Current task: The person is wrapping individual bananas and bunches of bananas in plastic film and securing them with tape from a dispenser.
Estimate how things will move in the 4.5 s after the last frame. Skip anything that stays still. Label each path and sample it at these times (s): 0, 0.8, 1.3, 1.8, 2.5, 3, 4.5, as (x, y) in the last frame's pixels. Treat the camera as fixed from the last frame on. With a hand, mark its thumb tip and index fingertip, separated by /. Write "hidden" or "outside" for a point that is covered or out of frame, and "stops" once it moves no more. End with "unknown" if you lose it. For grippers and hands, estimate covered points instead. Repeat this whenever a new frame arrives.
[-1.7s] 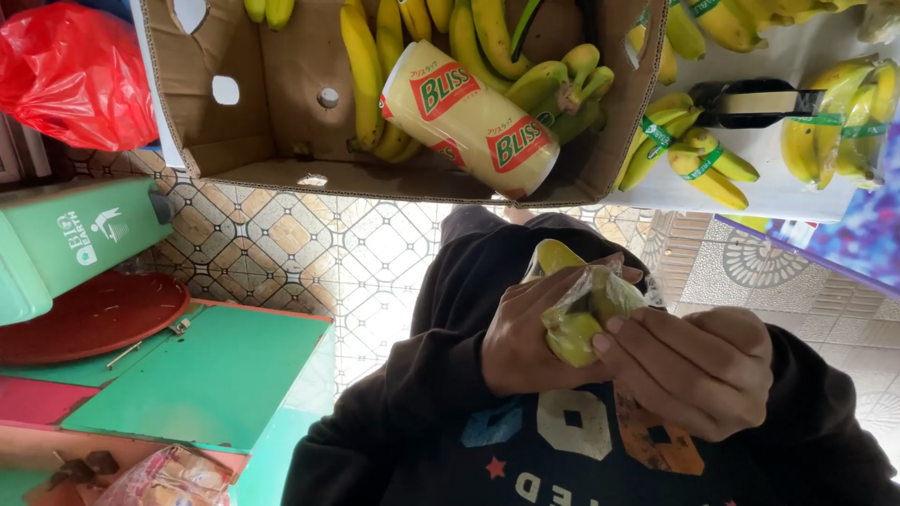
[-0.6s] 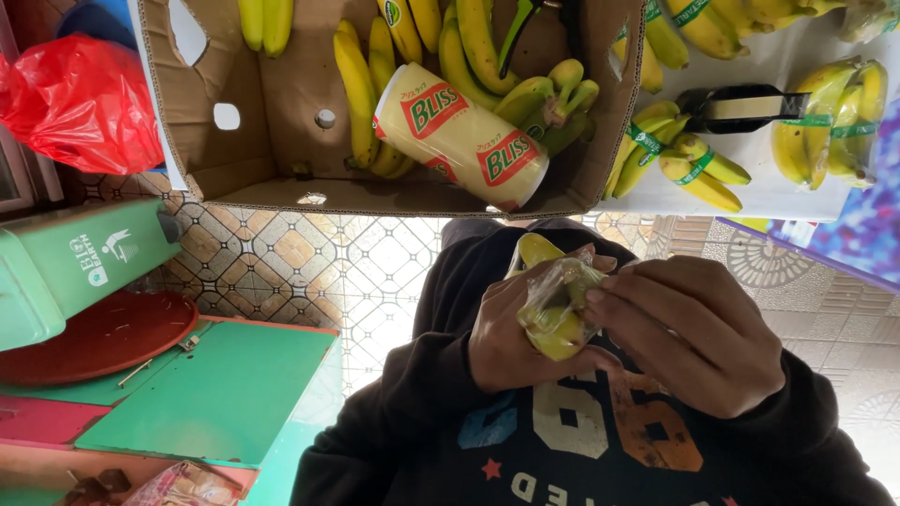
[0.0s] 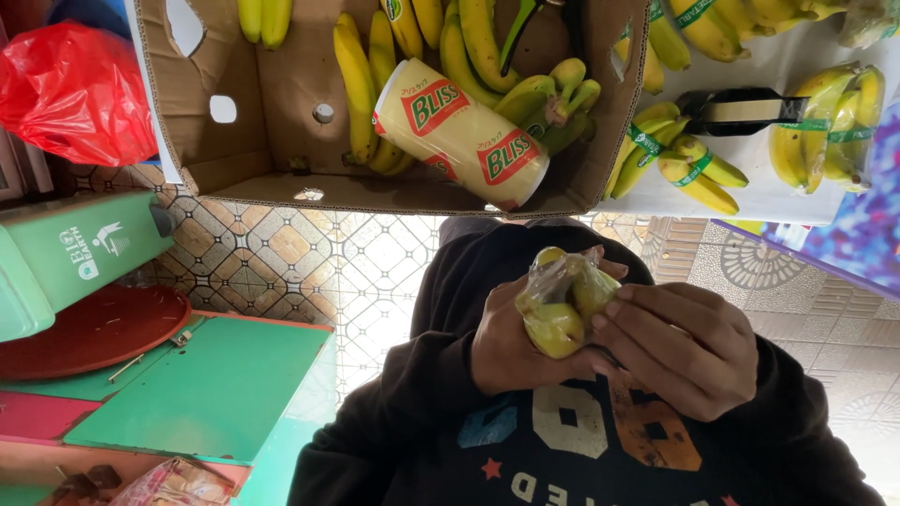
film-wrapped banana bunch with green tape: (565, 299) (570, 293) (561, 279) (568, 273) (602, 289) (598, 296) (605, 275)
left hand: (609, 371)/(610, 276) (615, 364)/(600, 271) (613, 378)/(578, 231) (616, 378)/(575, 226) (612, 388)/(618, 253) (632, 397)/(633, 263) (640, 382)/(624, 239)
right hand: (604, 352)/(599, 321) (640, 301)/(660, 257) (639, 313)/(635, 309) (614, 356)/(614, 335) (657, 317)/(663, 295) (663, 322)/(616, 291) (726, 296)/(772, 303)

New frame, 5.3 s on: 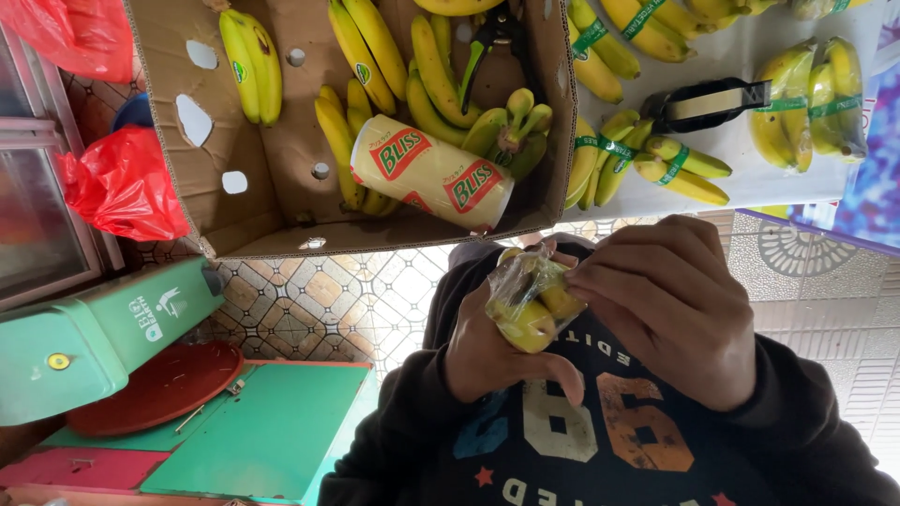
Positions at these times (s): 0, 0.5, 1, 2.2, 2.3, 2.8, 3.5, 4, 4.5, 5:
film-wrapped banana bunch with green tape: (533, 295) (544, 302) (550, 298) (567, 293) (560, 287) (511, 273) (517, 283) (513, 294) (508, 287) (493, 283)
left hand: (581, 393)/(565, 267) (574, 401)/(574, 276) (596, 398)/(585, 264) (592, 380)/(592, 254) (573, 347)/(588, 254) (535, 275)/(547, 248) (518, 284)/(553, 257) (509, 290)/(551, 271) (504, 294)/(555, 257) (472, 297)/(531, 261)
right hand: (578, 288)/(579, 273) (603, 308)/(599, 316) (584, 312)/(579, 289) (593, 333)/(591, 321) (590, 328)/(584, 313) (553, 316)/(532, 305) (573, 281)/(582, 278) (573, 299)/(573, 300) (573, 291)/(564, 289) (584, 324)/(589, 293)

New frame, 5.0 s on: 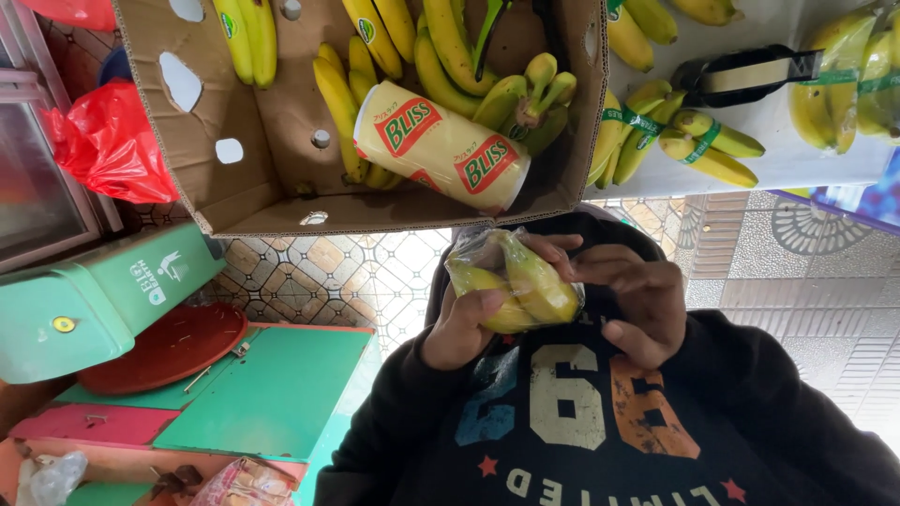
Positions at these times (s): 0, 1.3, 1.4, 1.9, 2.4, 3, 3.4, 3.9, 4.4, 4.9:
film-wrapped banana bunch with green tape: (513, 280) (515, 290) (513, 290) (509, 289) (548, 356) (544, 370) (545, 368) (543, 350) (525, 321) (542, 318)
left hand: (494, 300)/(556, 259) (496, 352)/(514, 329) (494, 353)/(510, 328) (489, 340)/(503, 322) (552, 448)/(567, 363) (549, 491)/(567, 386) (553, 486)/(585, 385) (544, 477)/(564, 383) (497, 408)/(545, 323) (532, 357)/(564, 317)
right hand: (606, 323)/(616, 293) (527, 318)/(534, 297) (524, 308)/(532, 294) (515, 339)/(517, 313) (602, 305)/(579, 283) (559, 361)/(563, 378) (556, 374)/(547, 370) (567, 379)/(554, 385) (558, 317)/(554, 308) (599, 320)/(589, 320)

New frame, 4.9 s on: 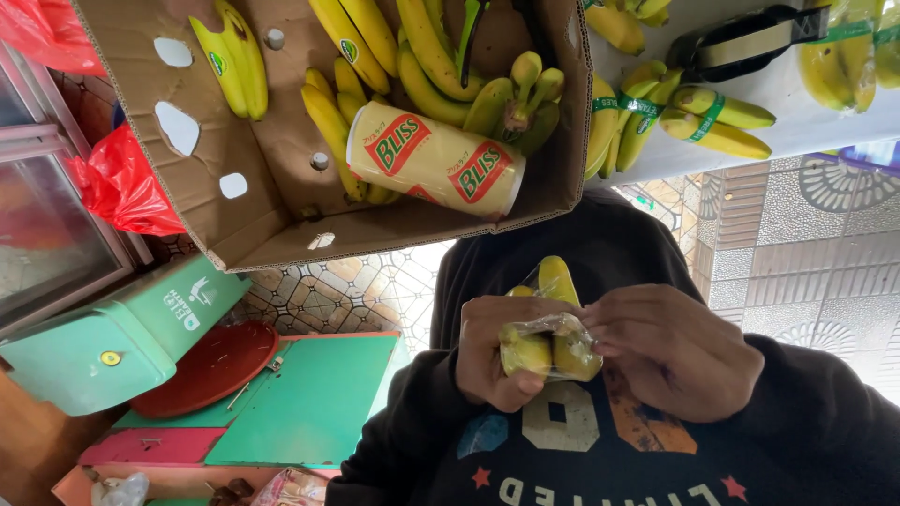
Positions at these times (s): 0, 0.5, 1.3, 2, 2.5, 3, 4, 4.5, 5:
film-wrapped banana bunch with green tape: (550, 335) (530, 344) (513, 237) (535, 225) (636, 242) (633, 267) (646, 343) (537, 311) (581, 361)
left hand: (541, 380)/(575, 328) (505, 388)/(531, 353) (446, 227)/(516, 223) (521, 262)/(520, 201) (483, 101)/(478, 106) (477, 301)/(503, 266) (521, 386)/(519, 357) (363, 305)/(370, 294) (263, 234)/(265, 238)
right hand: (607, 333)/(597, 334) (605, 415)/(557, 349) (509, 302)/(529, 166) (520, 285)/(557, 167) (679, 258)/(643, 223) (706, 276)/(629, 217) (716, 376)/(672, 309) (584, 341)/(572, 275) (618, 405)/(612, 340)

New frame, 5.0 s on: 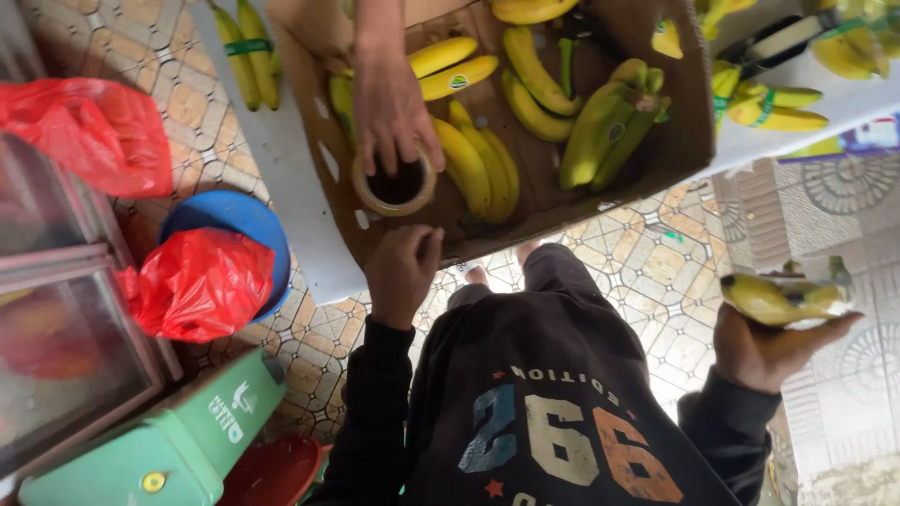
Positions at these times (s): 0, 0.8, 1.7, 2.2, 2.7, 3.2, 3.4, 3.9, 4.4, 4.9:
film-wrapped banana bunch with green tape: (785, 297) (750, 97) (511, 158) (480, 162) (473, 36) (508, 25) (525, 22) (526, 19) (610, 33) (671, 33)
Bliss plastic film roll: (395, 179) (395, 179) (395, 179) (416, 190) (428, 125) (426, 104) (422, 103) (444, 110) (484, 108) (457, 166)
left hand: (438, 233)/(433, 242) (447, 253)/(418, 233) (413, 256)/(412, 247) (412, 245)/(413, 230) (408, 96)/(404, 105) (397, 44)/(397, 61) (383, 38)/(387, 49) (424, 99)/(413, 86) (506, 177)/(459, 107) (429, 198)/(442, 144)
right hand: (860, 314)/(808, 269) (819, 60)/(748, 74) (538, 93)/(479, 144) (500, 129)/(461, 146) (490, 8)/(471, 31) outside/(504, 11) outside/(527, 2) outside (669, 20)/outside (738, 11)/(673, 2)

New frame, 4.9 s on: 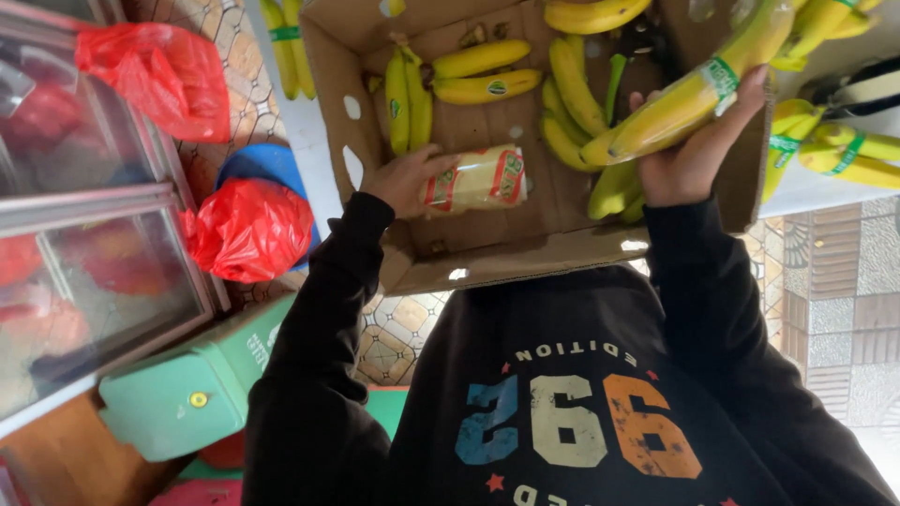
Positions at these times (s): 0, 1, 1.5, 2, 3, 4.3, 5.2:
film-wrapped banana bunch with green tape: (696, 96) (621, 99) (596, 120) (618, 140) (602, 161) (541, 164) (471, 119)
Bliss plastic film roll: (470, 181) (459, 174) (462, 166) (458, 161) stops
left hand: (438, 209)/(457, 157) (437, 190)/(449, 195) (437, 188)/(461, 174) (426, 181)/(448, 165) (431, 161)/(448, 156) (431, 166)/(440, 162) (419, 169)/(445, 165)
right hand: (769, 92)/(709, 56) (657, 90)/(626, 71) (576, 153)/(607, 93) (627, 179)/(627, 116) (615, 184)/(645, 138) (553, 216)/(527, 160) (496, 82)/(466, 92)

